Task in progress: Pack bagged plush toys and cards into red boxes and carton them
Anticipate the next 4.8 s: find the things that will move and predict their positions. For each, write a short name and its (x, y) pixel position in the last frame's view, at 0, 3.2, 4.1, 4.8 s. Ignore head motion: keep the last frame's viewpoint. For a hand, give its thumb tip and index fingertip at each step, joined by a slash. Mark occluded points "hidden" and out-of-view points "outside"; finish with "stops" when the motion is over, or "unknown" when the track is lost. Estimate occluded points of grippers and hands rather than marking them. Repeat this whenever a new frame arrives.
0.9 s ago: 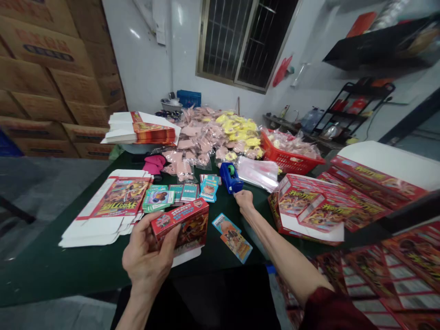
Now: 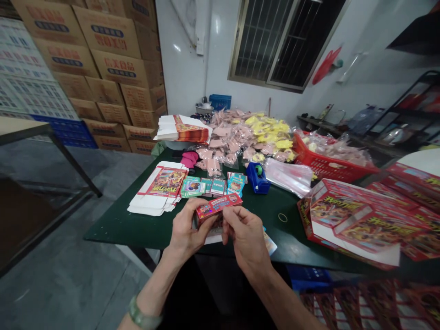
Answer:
red printed toy box: (219, 216) (197, 212) (237, 227) (242, 231)
bagged yellow plush toy: hidden (260, 198) (302, 181) (278, 195)
left hand: (213, 215)/(207, 203) (201, 220)/(192, 219) (237, 235)/(230, 225) (241, 241)/(232, 226)
right hand: (224, 209)/(226, 221) (269, 206)/(264, 203) (299, 179)/(301, 173) (269, 205)/(282, 189)

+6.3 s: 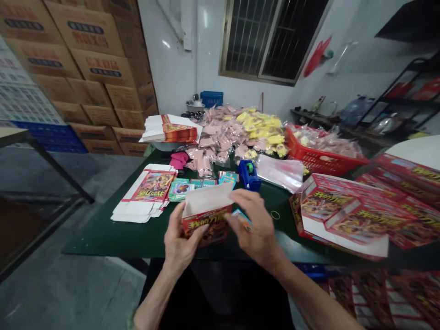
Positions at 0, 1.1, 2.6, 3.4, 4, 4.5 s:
red printed toy box: (207, 220) (171, 216) (142, 227) (195, 231) (196, 225) (200, 216)
blue-edged orange picture cards: hidden (266, 210) (214, 185) (235, 190) hidden hidden
left hand: (203, 224)/(181, 202) (175, 220)/(149, 205) (146, 229)/(115, 219) (189, 231)/(174, 207) (199, 230)/(180, 209) (179, 214)/(181, 207)
right hand: (232, 213)/(231, 203) (273, 210)/(279, 199) (209, 192)/(208, 196) (246, 179)/(243, 170) (199, 234)/(199, 213) (214, 206)/(215, 190)

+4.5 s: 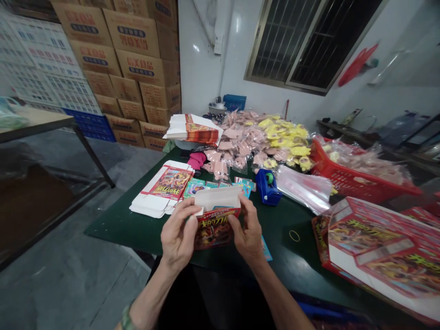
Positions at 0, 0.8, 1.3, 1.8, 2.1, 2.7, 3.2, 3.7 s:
left hand: (196, 217)/(199, 210) (197, 220)/(198, 217) (205, 213)/(205, 218) (201, 223)/(204, 219) (216, 231)/(212, 216) (219, 219)/(219, 212) stops
right hand: (231, 215)/(235, 198) (241, 231)/(237, 220) (240, 225)/(231, 219) (235, 235)/(231, 222) (232, 234)/(229, 224) (279, 180)/(280, 183) (279, 180)/(280, 182) (277, 194)/(278, 195)

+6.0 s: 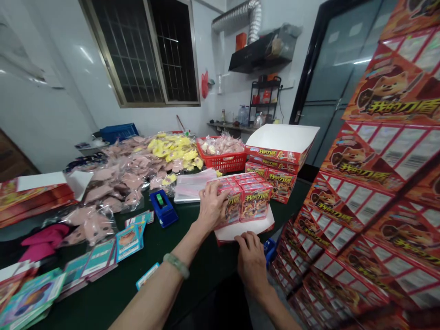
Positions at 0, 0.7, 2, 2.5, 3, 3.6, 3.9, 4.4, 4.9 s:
red printed toy box: (10, 289) outside outside hidden hidden hidden hidden hidden hidden
left hand: (224, 201)/(229, 192) outside outside outside outside outside outside outside outside
right hand: (243, 248)/(234, 237) (5, 306)/outside outside outside outside (27, 317)/(41, 305) (26, 318)/(26, 318) (35, 323)/(43, 303) outside/(42, 308)

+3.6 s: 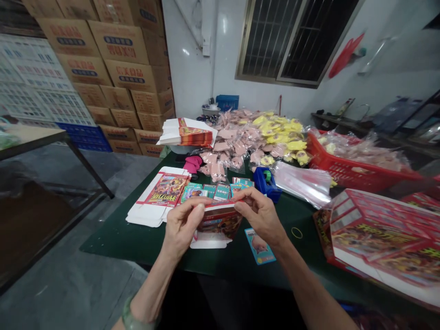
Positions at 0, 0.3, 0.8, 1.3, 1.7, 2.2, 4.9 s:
red printed toy box: (217, 223) (219, 226) (221, 224) (224, 226) (224, 225) (228, 227) (210, 222)
left hand: (199, 208)/(210, 202) (208, 211)/(214, 207) (202, 216)/(215, 213) (206, 220)/(214, 216) (205, 219)/(225, 211) (204, 219)/(224, 210) (208, 215)/(203, 207)
right hand: (235, 204)/(236, 202) (237, 205)/(234, 204) (236, 210)/(240, 201) (236, 219)/(246, 205) (236, 223)/(233, 214) (232, 231)/(226, 223) unknown

